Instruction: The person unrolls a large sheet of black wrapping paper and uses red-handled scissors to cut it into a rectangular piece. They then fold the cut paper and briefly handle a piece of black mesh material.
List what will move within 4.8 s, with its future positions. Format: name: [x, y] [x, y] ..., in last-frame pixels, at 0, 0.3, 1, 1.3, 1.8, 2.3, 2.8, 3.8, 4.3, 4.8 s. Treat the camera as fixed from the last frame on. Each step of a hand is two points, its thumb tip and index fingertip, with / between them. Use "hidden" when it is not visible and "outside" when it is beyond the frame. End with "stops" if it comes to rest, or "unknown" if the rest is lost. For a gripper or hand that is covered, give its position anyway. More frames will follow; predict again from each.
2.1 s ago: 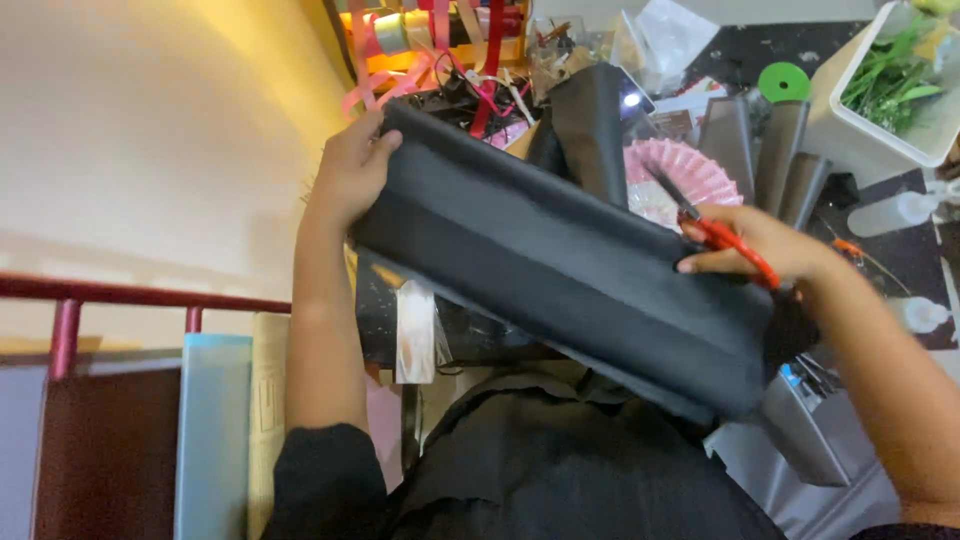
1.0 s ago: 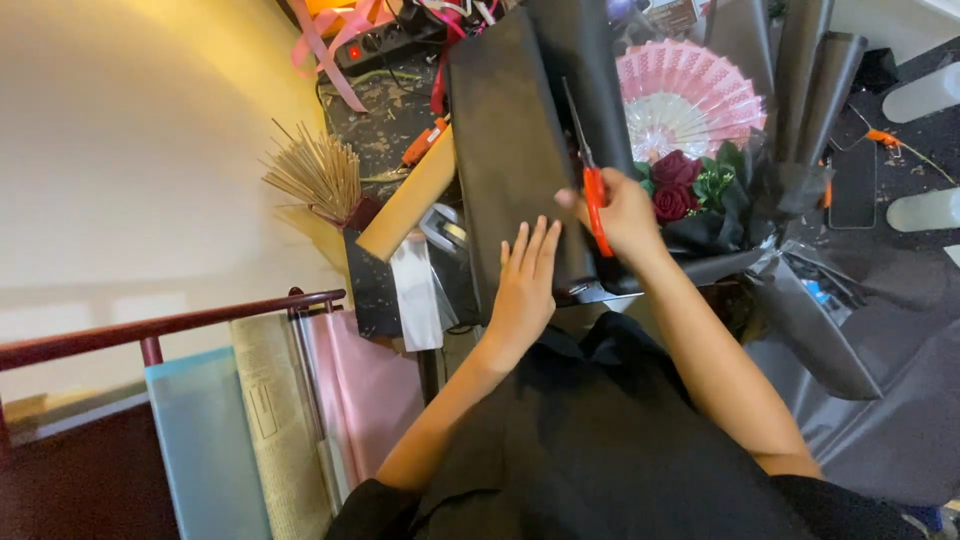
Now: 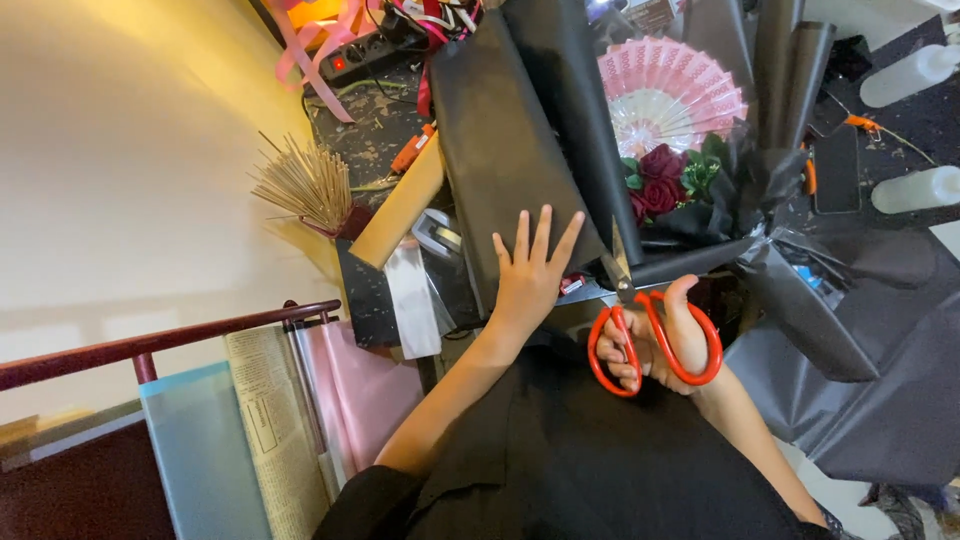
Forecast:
red-handled scissors: [636, 307] [638, 301] [625, 302] [614, 281] [616, 280] [610, 269] [613, 262] [597, 239] [616, 249] [643, 277]
black wrapping paper sheet: [507, 158] [500, 154] [500, 160] [496, 163] [497, 166] [496, 166] [489, 161] stops
left hand: [545, 251]/[583, 218] [548, 246]/[581, 214] [552, 254]/[576, 222] [547, 255]/[565, 222] [549, 262]/[563, 228] [549, 262]/[559, 229] [542, 262]/[553, 227] [531, 263]/[543, 229] [527, 258]/[541, 225] [518, 265]/[539, 232]
right hand: [702, 275]/[617, 341] [702, 266]/[627, 336] [689, 270]/[607, 332] [668, 247]/[606, 312] [674, 247]/[601, 311] [642, 236]/[602, 297] [662, 209]/[601, 292] [625, 195]/[597, 260] [664, 189]/[611, 282] [699, 233]/[627, 315]

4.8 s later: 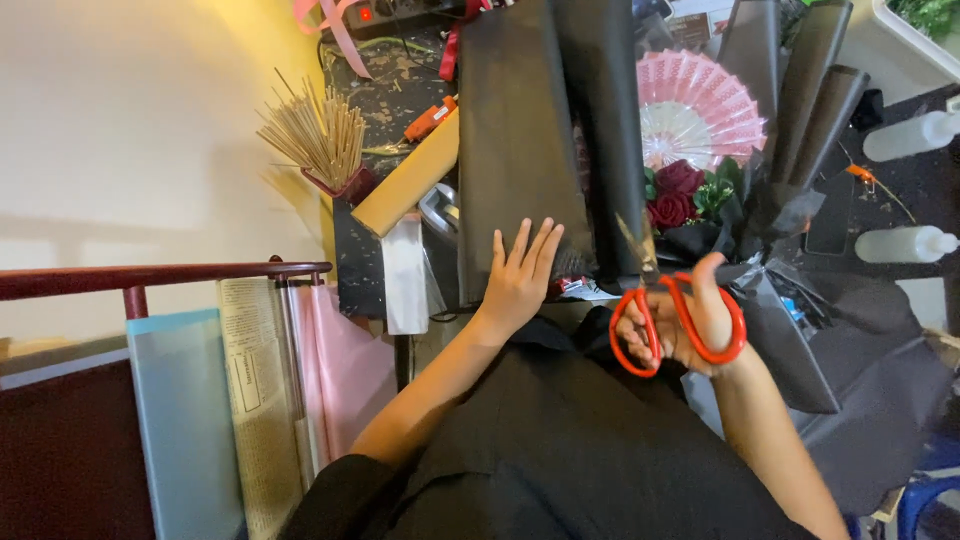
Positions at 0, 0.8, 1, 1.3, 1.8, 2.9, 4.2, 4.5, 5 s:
red-handled scissors: [660, 288] [608, 234] [605, 236] [608, 232] [601, 207] [577, 192] [589, 170] [609, 192] [593, 211]
black wrapping paper sheet: [519, 150] [520, 153] [521, 155] [520, 155] [517, 161] [503, 178] [516, 186] [502, 175] [505, 179]
left hand: [533, 257]/[562, 227] [538, 264]/[565, 236] [539, 262]/[564, 236] [536, 264]/[562, 236] [539, 265]/[562, 239] [520, 288]/[546, 255] [532, 303]/[549, 279] [505, 310]/[512, 286] [485, 311]/[492, 287]
right hand: [725, 253]/[637, 323] [644, 203]/[595, 264] [629, 208]/[596, 265] [646, 198]/[583, 245] [604, 173]/[568, 218] [586, 151]/[541, 165] [613, 133]/[582, 190] [649, 148]/[602, 220] [624, 162]/[594, 244]

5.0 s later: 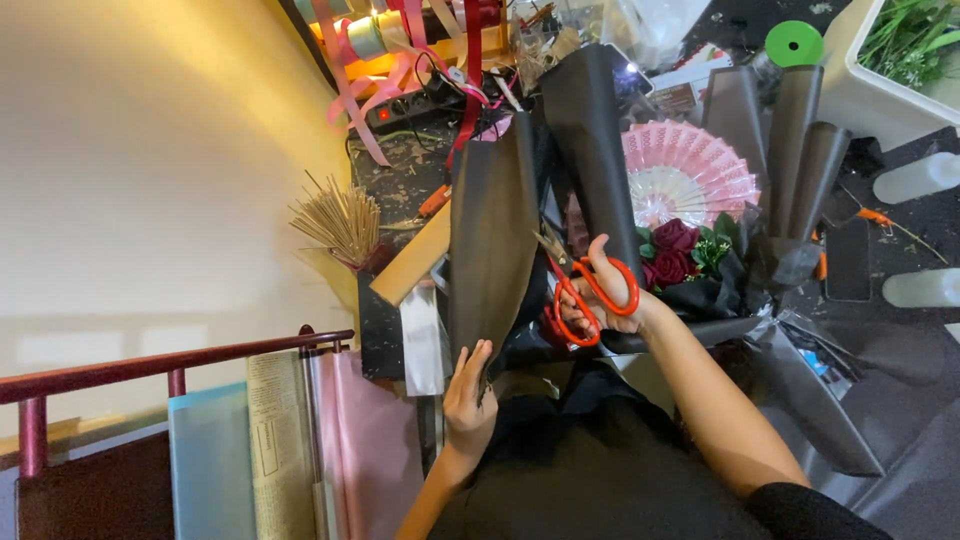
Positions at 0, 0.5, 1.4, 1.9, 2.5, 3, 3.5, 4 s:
red-handled scissors: [576, 276] [574, 278] [543, 251] [521, 232] [537, 226] [518, 218] [515, 210] [496, 204]
black wrapping paper sheet: [492, 252] [493, 255] [468, 259] [464, 265] [453, 265] stops
left hand: [481, 373]/[483, 351] [489, 376]/[492, 356] [489, 385]/[507, 360] [477, 390]/[501, 363] [468, 390]/[489, 362] [462, 392]/[480, 365] [470, 393]/[487, 368] [471, 400]/[489, 377]
right hand: [600, 230]/[579, 306] [596, 238]/[570, 308] [540, 226]/[531, 265] [518, 197]/[505, 219] [534, 197]/[517, 229] [526, 187]/[511, 230] [522, 192]/[502, 222] [470, 171]/[481, 189]

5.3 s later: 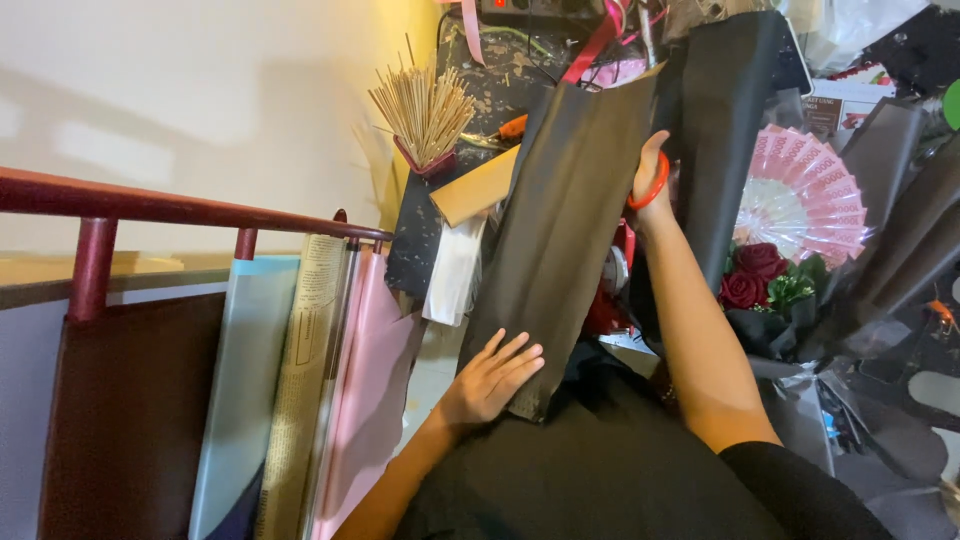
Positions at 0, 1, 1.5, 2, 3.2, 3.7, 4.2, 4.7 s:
red-handled scissors: [650, 162] [656, 139] [727, 174] hidden [885, 353] stops
black wrapping paper sheet: [567, 240] [554, 248] [550, 234] [557, 181] [734, 295] [671, 281] [630, 237] [597, 299]
left hand: [512, 382]/[544, 362] [504, 389]/[532, 370] [492, 385]/[494, 348] [448, 303]/[456, 293] [686, 449]/[696, 411] [598, 246]/[579, 218] [584, 169]/[550, 135] [557, 215]/[528, 166]
right hand: [656, 124]/[607, 135] [683, 96]/[632, 127] [725, 132]/[728, 175] unknown

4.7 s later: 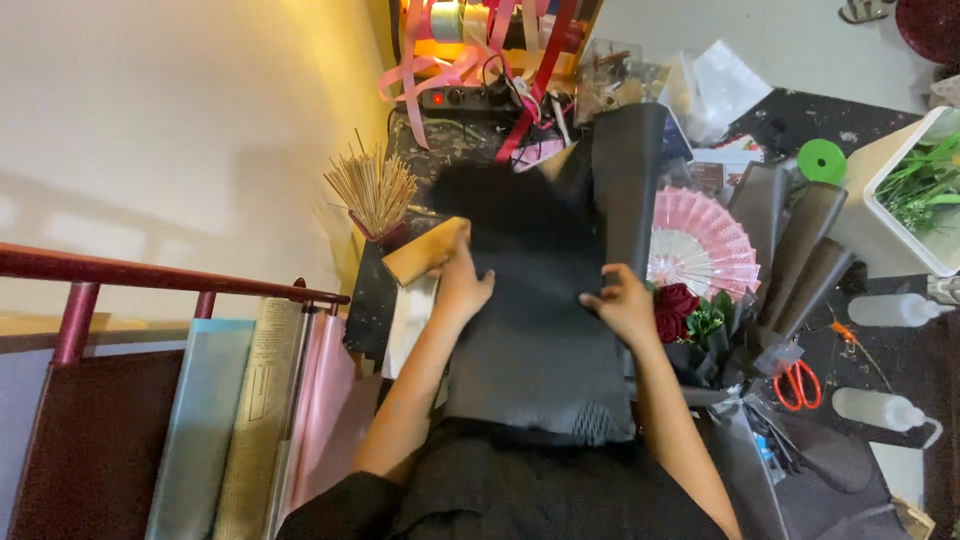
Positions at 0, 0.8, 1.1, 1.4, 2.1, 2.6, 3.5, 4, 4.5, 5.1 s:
black wrapping paper sheet: [537, 345] [515, 280] stops
black honeycomb mesh paper piece: [528, 270] [556, 268] [605, 265] [649, 324] [774, 511] [715, 448] [739, 419] [790, 394] [725, 404] [726, 410]
left hand: [491, 271]/[463, 232] [508, 195]/[508, 222] [522, 228]/[537, 233] [525, 281]/[538, 280] [644, 476]/[619, 503] [649, 474]/[648, 478] [688, 402]/[685, 382] [669, 411]/[663, 379] [682, 452]/[660, 420] [689, 508]/[663, 445]
right hand: [584, 299]/[605, 271] [601, 236]/[593, 233] [702, 280]/[684, 277] [784, 351]/[767, 345] [941, 484]/[906, 488] [749, 479]/[748, 476] [786, 461]/[800, 430] [877, 449]/[852, 427] [747, 489]/[759, 461] [745, 533]/[784, 478]

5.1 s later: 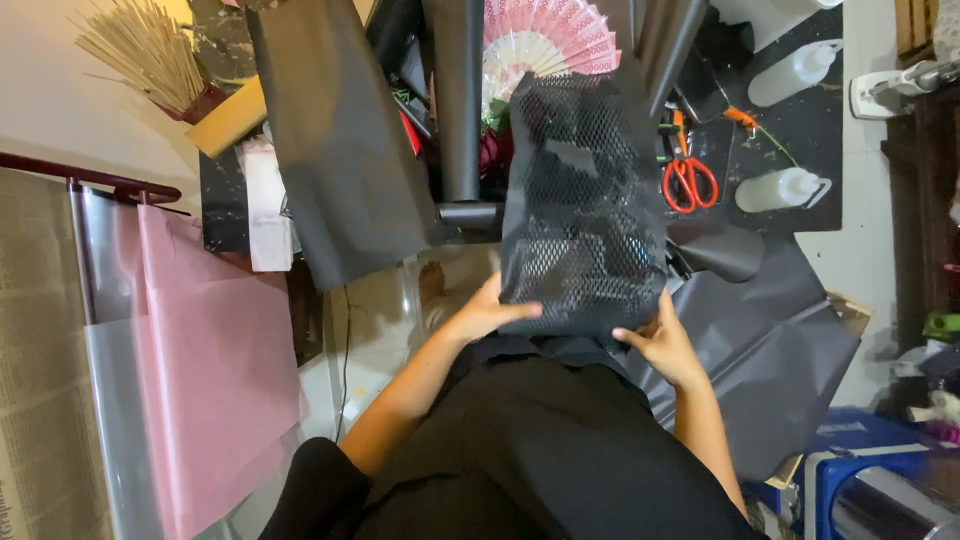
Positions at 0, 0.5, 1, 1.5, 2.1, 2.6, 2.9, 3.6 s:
black honeycomb mesh paper piece: [582, 210] [588, 215] [569, 211] [570, 196] [601, 202] [607, 223] [611, 238] [574, 249]
left hand: [539, 312]/[521, 261] [516, 312]/[515, 280] [510, 324]/[509, 295] [521, 238]/[502, 230] [520, 179]/[534, 177] [512, 226]/[525, 215] [502, 243]/[513, 231] [485, 232]/[499, 229]
right hand: [618, 332]/[656, 271] [662, 325]/[673, 287] [675, 337]/[675, 305] [646, 141]/[649, 143] [671, 229]/[666, 217] [706, 215]/[692, 203] [709, 188]/[699, 191] [670, 209]/[667, 233]

